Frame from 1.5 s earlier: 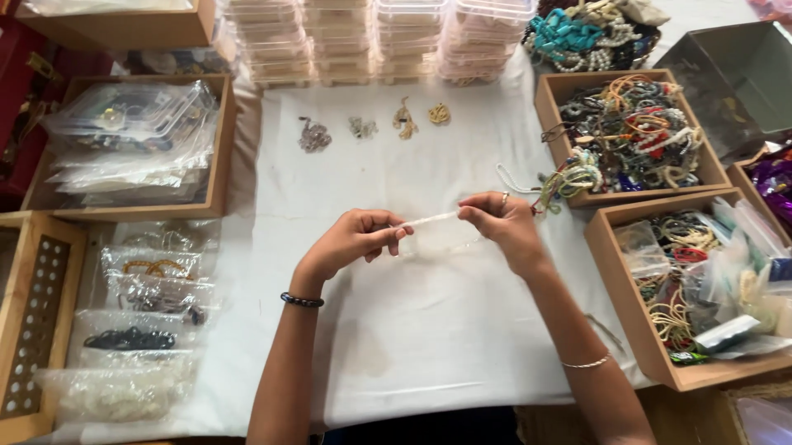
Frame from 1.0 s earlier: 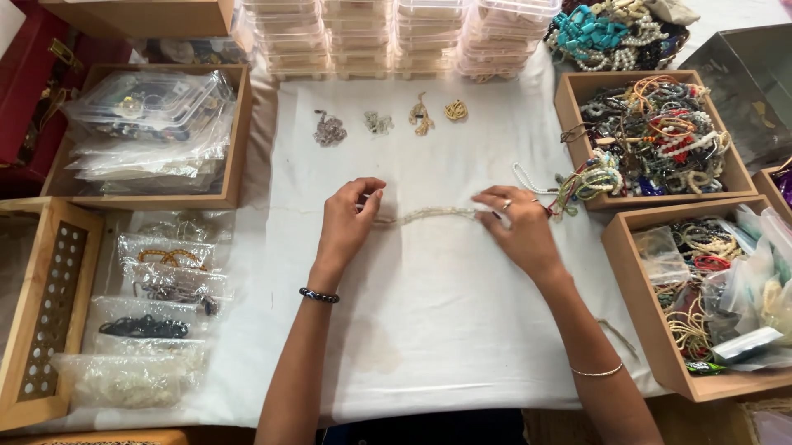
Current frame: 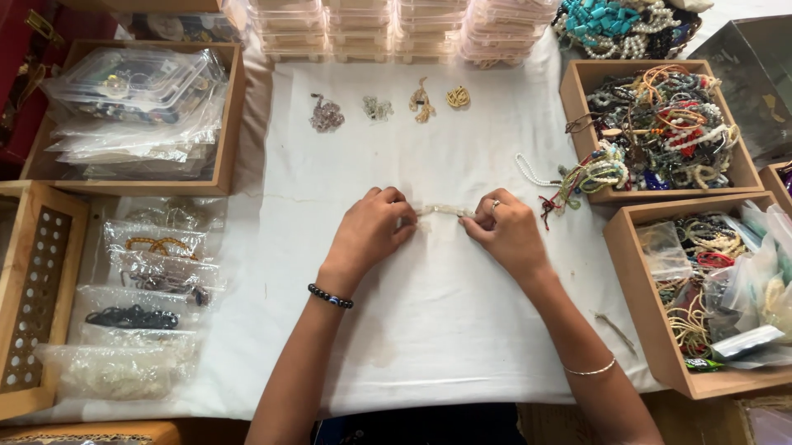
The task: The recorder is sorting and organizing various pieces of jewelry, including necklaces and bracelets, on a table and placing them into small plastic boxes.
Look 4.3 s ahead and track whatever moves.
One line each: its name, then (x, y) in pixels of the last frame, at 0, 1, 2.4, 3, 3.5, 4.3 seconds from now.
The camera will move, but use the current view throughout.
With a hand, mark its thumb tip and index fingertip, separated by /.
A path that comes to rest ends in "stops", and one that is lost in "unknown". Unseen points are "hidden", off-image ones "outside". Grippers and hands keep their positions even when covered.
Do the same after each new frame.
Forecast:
pale translucent bead strand: (443, 210) (449, 227) (500, 105) stops
thin white bead strand: (532, 173) (532, 173) (443, 195) (466, 198) (466, 201) (445, 225)
left hand: (411, 231)/(411, 225) (427, 224)/(433, 181) (416, 205)/(421, 201) (441, 228)/(446, 226) (446, 222)/(452, 211) (402, 180)/(459, 207)
right hand: (463, 221)/(480, 224) (464, 212)/(460, 191) (469, 180)/(459, 182) (489, 176)/(481, 175) (487, 173)/(485, 170) (461, 198)/(459, 188)

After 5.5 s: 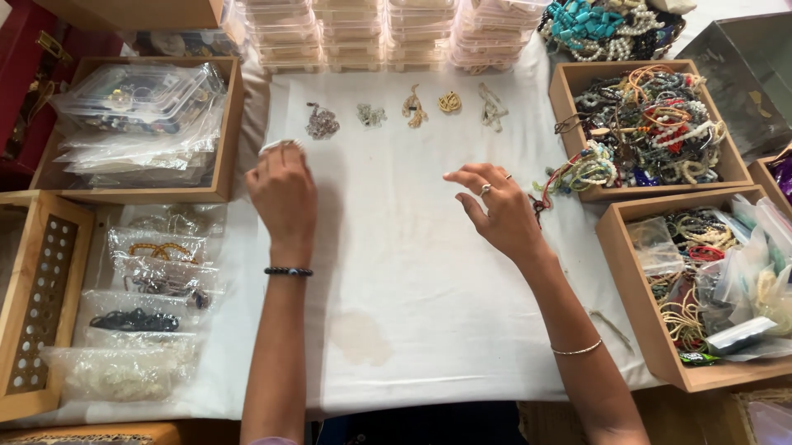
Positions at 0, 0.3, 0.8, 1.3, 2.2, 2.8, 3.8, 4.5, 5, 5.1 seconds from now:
thin white bead strand: (277, 146) (282, 155) (291, 171) stops
lime green bead strand: hidden hidden hidden hidden hidden (444, 206) (375, 167) (389, 211) (403, 190) (384, 168)
light blue bead strand: hidden hidden hidden hidden hidden (476, 203) (522, 185) stops
left hand: (305, 156)/(294, 153) (310, 166)/(297, 165) (413, 199)/(415, 197) (369, 186)/(398, 177) (343, 177)/(346, 186) (418, 199)/(419, 190) (350, 162)/(368, 160) (305, 170)/(338, 129) (350, 159)/(384, 160) (324, 153)/(358, 137)
right hand: (457, 193)/(450, 173) (521, 157)/(509, 152) (496, 199)/(491, 197) (464, 182)/(456, 183) (572, 155)/(578, 144) (487, 180)/(487, 171) (482, 193)/(480, 176) (423, 224)/(417, 217) (450, 201)/(450, 189) (445, 205)/(447, 191)

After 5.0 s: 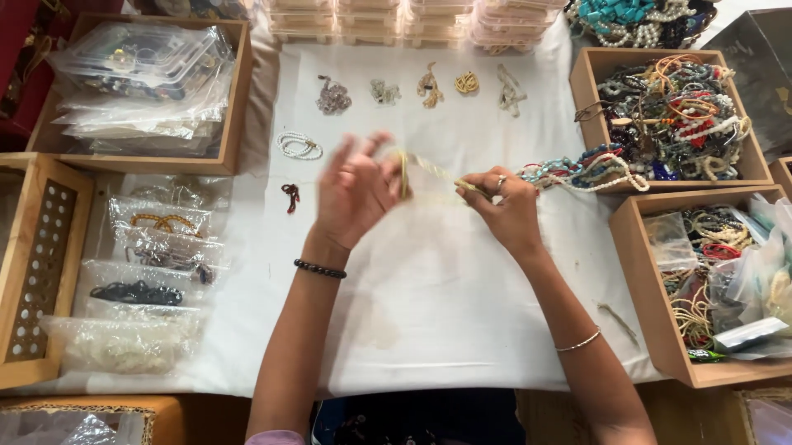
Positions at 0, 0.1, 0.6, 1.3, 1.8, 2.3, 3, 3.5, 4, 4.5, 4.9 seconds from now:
lime green bead strand: (415, 176) (397, 152) (416, 169) (442, 229) (428, 212) (418, 201) (426, 224) (382, 177) (345, 138) stops
cream pearl strand: (609, 173) (609, 173) (609, 173) (609, 173) (609, 173) (609, 173) (609, 173) (609, 173) (609, 173) (609, 173) (576, 185)
left hand: (362, 140)/(396, 143) (335, 132)/(370, 118) (359, 146)/(402, 140) (428, 178)/(458, 196) (399, 165)/(426, 158) (384, 161)/(416, 148) (399, 182)/(434, 184) (381, 143)/(385, 91) (390, 173)/(401, 163) (447, 184)/(445, 157) (549, 177)/(553, 165)
right hand: (461, 189)/(461, 177) (456, 193)/(458, 179) (455, 197)/(455, 176) (454, 199)/(443, 187) (442, 235)/(441, 220) (425, 234)/(437, 230) (450, 204)/(451, 189) (454, 202)/(450, 185) (460, 192)/(454, 188) (445, 200)/(447, 175) (697, 153)/(650, 120)

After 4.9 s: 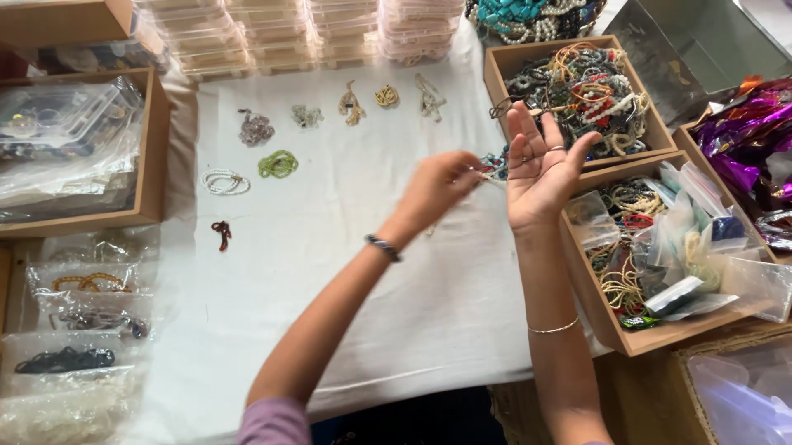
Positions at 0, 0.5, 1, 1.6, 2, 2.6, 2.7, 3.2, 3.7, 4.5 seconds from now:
cream pearl strand: (497, 178) (489, 145) (340, 210) (354, 200) (363, 246) (351, 208) (349, 211) (238, 199) (256, 200) (243, 216)
light blue bead strand: (494, 164) (494, 164) (494, 164) (494, 164) (494, 164) (494, 164) (494, 164) (494, 164) (438, 180) (364, 231)
left hand: (474, 174)/(477, 162) (478, 111)/(488, 115) (274, 188)/(321, 171) (277, 199)/(315, 191) (339, 215)/(388, 251) (365, 244)/(364, 207) (357, 241)/(361, 217) (260, 221)/(258, 208) (286, 206)/(276, 213) (364, 250)/(370, 250)
right hand: (596, 133)/(554, 108) (462, 160)/(467, 119) (389, 199)/(377, 197) (396, 198)/(394, 205) (382, 228)/(391, 219) (382, 228)/(366, 220) (370, 234)/(359, 228) (385, 209)/(377, 207) (429, 195)/(431, 184) (383, 208)/(381, 209)

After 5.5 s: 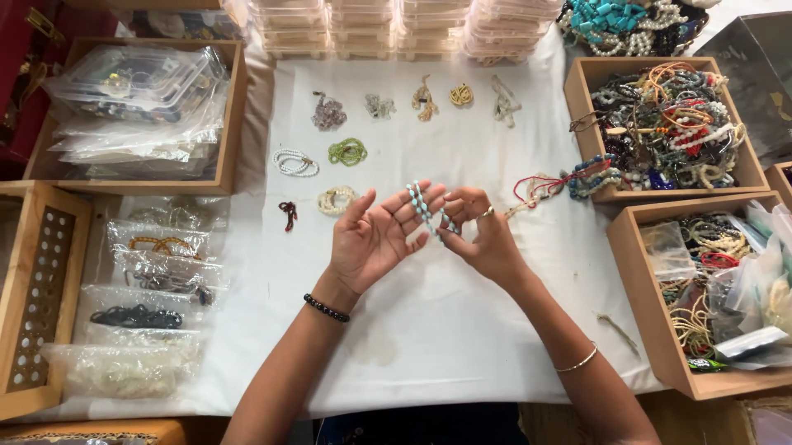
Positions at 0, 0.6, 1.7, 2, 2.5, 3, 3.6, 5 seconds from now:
light blue bead strand: (427, 209) (376, 183) (370, 182) (363, 188) stops
beige bead strand: (521, 205) (521, 205) (507, 208) (446, 229) (433, 204) (411, 212) (404, 206) (443, 230)
thin red bead strand: (544, 185) (544, 185) (544, 185) (522, 200) (427, 247) (419, 260) (455, 226) (560, 203)
left hand: (371, 187)/(430, 185) (391, 205)/(391, 202) (378, 203)/(385, 197) (438, 236)/(438, 203) (344, 179)/(390, 166) (406, 200)/(424, 203) (398, 198)/(413, 199) (438, 243)/(445, 246)
right hand: (438, 235)/(452, 200) (455, 218)/(459, 201) (495, 202)/(494, 192) (445, 231)/(441, 220) (493, 204)/(490, 197) (438, 246)/(437, 231) (508, 194)/(506, 194) (476, 236)/(473, 233)

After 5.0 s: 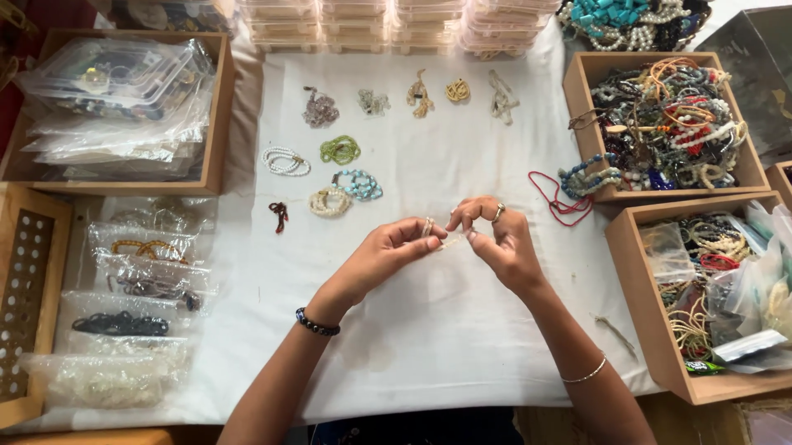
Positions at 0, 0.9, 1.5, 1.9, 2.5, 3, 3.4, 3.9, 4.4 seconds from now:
beige bead strand: (438, 232) (438, 234) (394, 138) (386, 143) stops
thin red bead strand: (561, 200) (561, 200) (561, 200) (544, 199) (464, 244) (438, 214) (442, 236) (447, 252) (430, 222)
left hand: (433, 243)/(440, 245) (376, 198)/(460, 222) (405, 218)/(431, 217) (411, 225)/(429, 228) (429, 236)/(448, 211) (377, 202)/(402, 205) (392, 209)/(449, 235) (394, 209)/(454, 232) (362, 188)/(449, 206)
right hand: (472, 236)/(469, 233) (447, 239)/(436, 197) (404, 148)/(385, 129) (542, 182)/(532, 161) (466, 222)/(461, 219) (522, 181)/(517, 177) (461, 211)/(466, 205) (463, 234)/(457, 227) (453, 228)/(438, 203)

